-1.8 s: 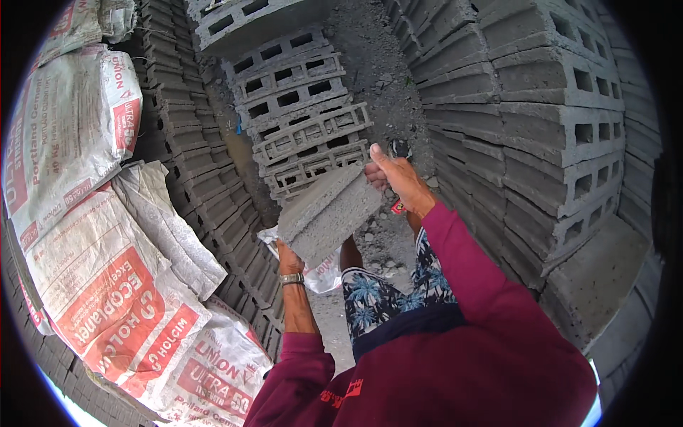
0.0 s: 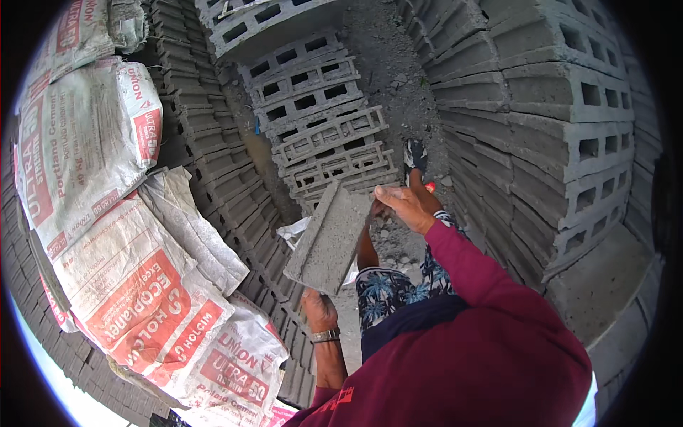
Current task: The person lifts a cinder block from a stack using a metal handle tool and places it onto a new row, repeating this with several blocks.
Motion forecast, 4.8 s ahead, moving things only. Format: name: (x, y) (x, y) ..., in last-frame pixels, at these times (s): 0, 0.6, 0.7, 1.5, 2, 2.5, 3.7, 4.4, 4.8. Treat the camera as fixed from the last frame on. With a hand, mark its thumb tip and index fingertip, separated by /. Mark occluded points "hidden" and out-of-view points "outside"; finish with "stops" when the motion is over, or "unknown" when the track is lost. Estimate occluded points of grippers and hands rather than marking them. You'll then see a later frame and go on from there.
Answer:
gray hollow cinder block: (331, 237) (321, 168) (324, 164) (323, 154) (318, 167) (313, 167) (335, 261) (553, 199) (609, 233)
white ladder-shaped metal frame: (243, 7) (243, 7) outside (291, 58) (255, 109) (256, 102) (322, 114) stops
left hand: (315, 281)/(315, 281) (318, 216)/(316, 212) (319, 212)/(317, 208) (316, 197)/(317, 196) (313, 211)/(313, 208) (310, 209)/(312, 206) (329, 276)/(315, 286) (537, 327)/(565, 302) (609, 284)/(618, 274)
right hand: (382, 185)/(371, 200) (329, 12)/(330, 8) outside (373, 89)/(386, 98) (357, 133)/(371, 136) (347, 135)/(365, 139) (396, 238)/(408, 229) (419, 270)/(418, 265) (515, 262)/(521, 259)

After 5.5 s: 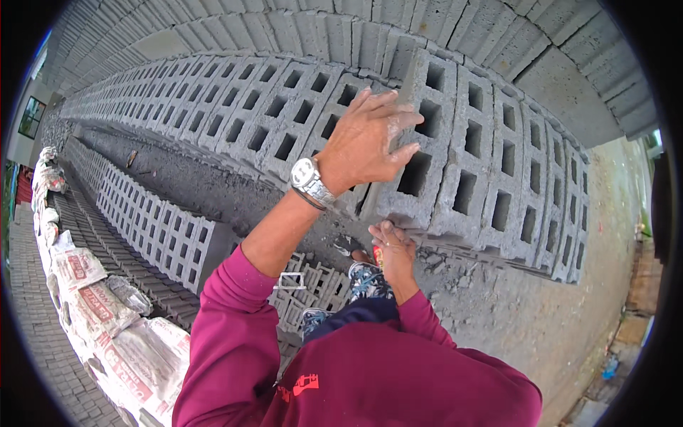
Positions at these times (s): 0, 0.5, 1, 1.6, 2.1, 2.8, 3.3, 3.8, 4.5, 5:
white ladder-shaped metal frame: (288, 281) (288, 281) (288, 281) (266, 277) (202, 245) hidden hidden (198, 244) stops
cement-coated ladder-shaped frame: (275, 291) (275, 291) (275, 291) (275, 291) (275, 291) (278, 286) (266, 282) (207, 268) hidden hidden
left hand: (402, 149)/(406, 124) (296, 368)/(296, 369) (337, 355)/(340, 353) (371, 349)/(375, 347) (350, 325)/(354, 323) (312, 300)/(313, 306) (306, 294)/(312, 299) (222, 289)/(229, 284) (358, 299)/(363, 297) (348, 298)/(353, 295)
right hand: (385, 229)/(381, 230) (345, 279)/(352, 277) (321, 283)/(323, 276) (293, 287)/(297, 280) (214, 263)/(207, 255) (308, 256)/(307, 253) (300, 261)/(307, 257) (325, 258)/(332, 256) (309, 255)/(301, 260) (301, 245)/(300, 249)

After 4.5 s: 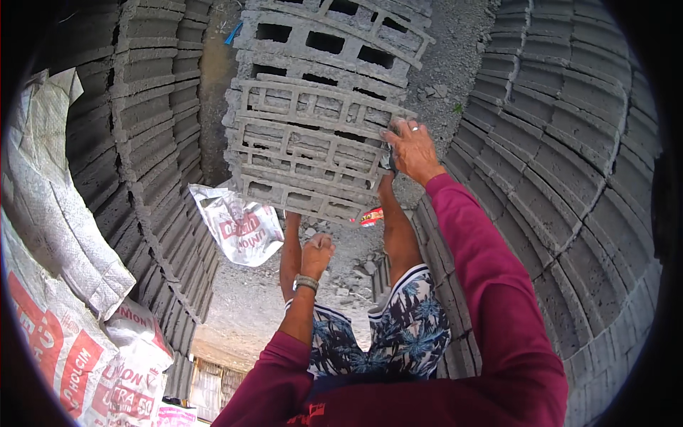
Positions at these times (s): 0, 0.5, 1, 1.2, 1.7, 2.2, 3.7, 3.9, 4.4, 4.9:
bunch of cement-coated ladder-shaped frames: (327, 109) (338, 105) (341, 65) (336, 65) (334, 100) (333, 99) (306, 119) (295, 125) (252, 192) outside
bunch of cement-coated ladder-shaped frames: (309, 158) (309, 158) (309, 158) (309, 158) (309, 158) (304, 164) (299, 184) (294, 194) (255, 242) (186, 255)
left hand: (328, 236)/(331, 238) (329, 225)/(332, 226) (331, 240)/(336, 241) (349, 235)/(354, 237) (365, 167)/(392, 184) (362, 202)/(370, 203) (347, 226)/(354, 225) (346, 231)/(351, 228) (308, 253)/(316, 244) (215, 240)/(213, 233)
right hand: (400, 148)/(390, 130) (418, 129)/(407, 123) (436, 50)/(418, 44) (435, 53)/(417, 46) (442, 121)/(426, 115) (430, 127)/(419, 122) (418, 152)/(411, 147) (420, 160)/(409, 153) (385, 194)/(376, 173) (391, 349)/(391, 342)

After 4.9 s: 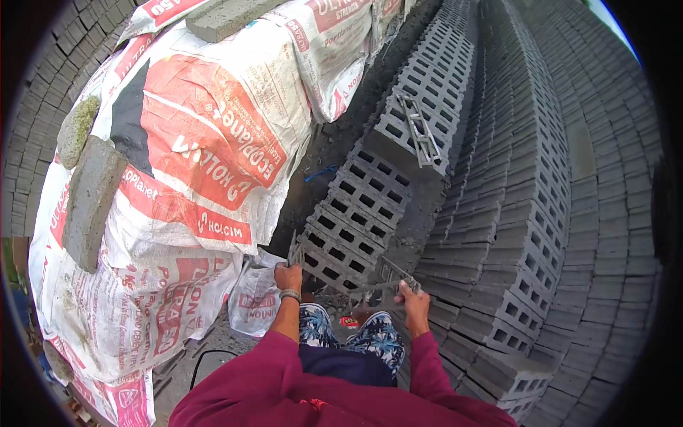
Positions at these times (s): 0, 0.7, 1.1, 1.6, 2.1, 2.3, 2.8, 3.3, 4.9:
bunch of cement-coated ladder-shaped frames: (384, 284) (401, 346) (415, 337) (520, 297) (344, 317) (431, 291) (373, 281) (444, 276) (394, 337)
bunch of cement-coated ladder-shaped frames: (293, 254) (265, 290) (234, 354) (203, 396) (262, 319) (225, 366) (271, 338) (215, 384) (387, 329)
left hand: (295, 265)/(289, 265) (239, 301)/(241, 299) (219, 356)/(222, 357) (210, 391)/(212, 392) (255, 337)/(253, 337) (205, 376)/(205, 374) (272, 335)/(271, 336) (195, 390)/(196, 389) (397, 357)/(391, 348)
right hand: (403, 282)/(401, 288) (412, 346)/(407, 344) (444, 334)/(437, 336) (514, 294)/(511, 295) (366, 321)/(369, 320) (451, 291)/(451, 293) (338, 335)/(347, 322) (441, 295)/(448, 292) (383, 356)/(388, 350)

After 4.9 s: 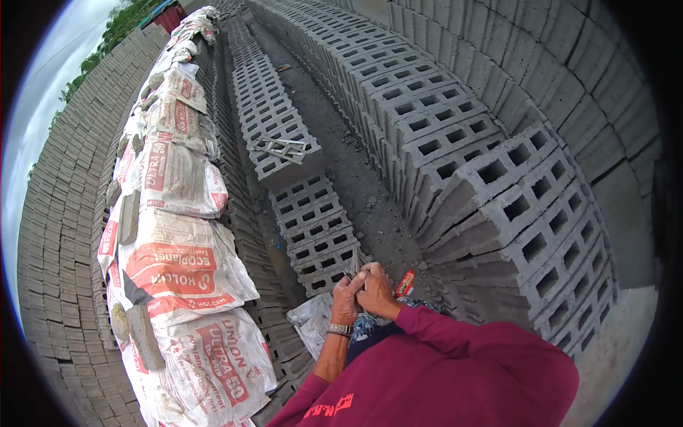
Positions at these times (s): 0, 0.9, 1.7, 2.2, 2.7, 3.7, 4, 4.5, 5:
cement-coated ladder-shaped frame: (280, 152) (280, 152) (280, 152) (280, 152) (280, 152) (280, 152) (280, 152) (276, 138) (292, 133)
bunch of cement-coated ladder-shaped frames: (360, 267) (458, 385) (554, 382) (566, 324) (570, 341) hidden hidden hidden hidden
bunch of cement-coated ladder-shaped frames: (352, 268) (455, 376) (556, 376) (564, 322) (568, 339) hidden hidden hidden hidden
left hand: (359, 276)/(359, 275) (495, 385)/(490, 398) (503, 404)/(485, 395) (516, 381)/(509, 375) (339, 290)/(333, 295) (304, 340)/(308, 341) (326, 339)/(330, 345) (333, 321)/(338, 328) (336, 295)/(339, 301)
right hand: (358, 285)/(361, 278) (446, 360)/(431, 354) (576, 381)/(579, 384) (587, 308)/(590, 302) (587, 341)/(595, 329) (319, 189)/(324, 188) (295, 169)/(296, 162) (292, 141)/(293, 136) (288, 156)/(291, 151)

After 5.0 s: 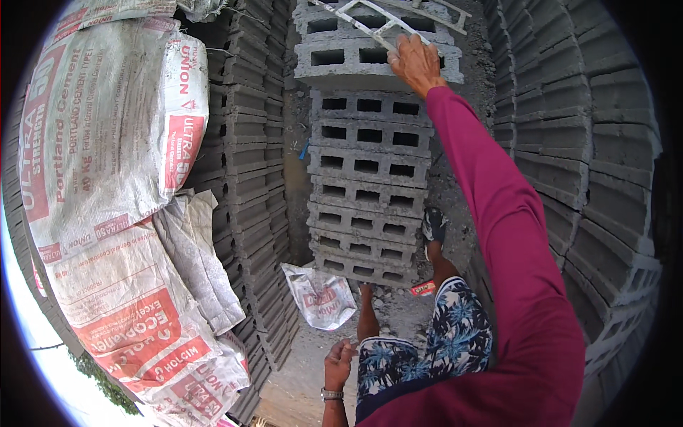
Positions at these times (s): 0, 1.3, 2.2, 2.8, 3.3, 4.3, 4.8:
white ladder-shaped metal frame: (371, 19) (469, 252) (401, 239) (393, 228) (404, 227) (386, 285) (412, 282)
gray hollow cinder block: (363, 272) (354, 269) (375, 256) (376, 253) (373, 255) (375, 254) (369, 251)
left hand: (348, 343)/(348, 340) (412, 276)/(398, 276) (422, 271)/(412, 268) (422, 272)/(412, 267) (421, 274)/(412, 271) stops
right hand: (389, 51)/(399, 43) (451, 265)/(441, 276) (381, 261)/(388, 271) (378, 255)/(386, 267) (385, 255)/(394, 265) (376, 314)/(379, 317) (391, 291)/(397, 297)

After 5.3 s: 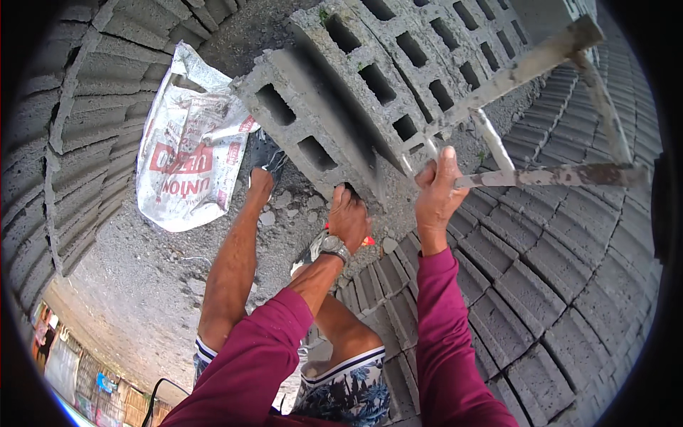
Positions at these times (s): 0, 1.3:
white ladder-shaped metal frame: (518, 128) (462, 197)
gray hollow cinder block: (312, 149) (325, 136)
left hand: (371, 216)/(360, 204) (347, 206)/(327, 194)
right hand: (451, 151)/(432, 173) (444, 193)/(426, 196)

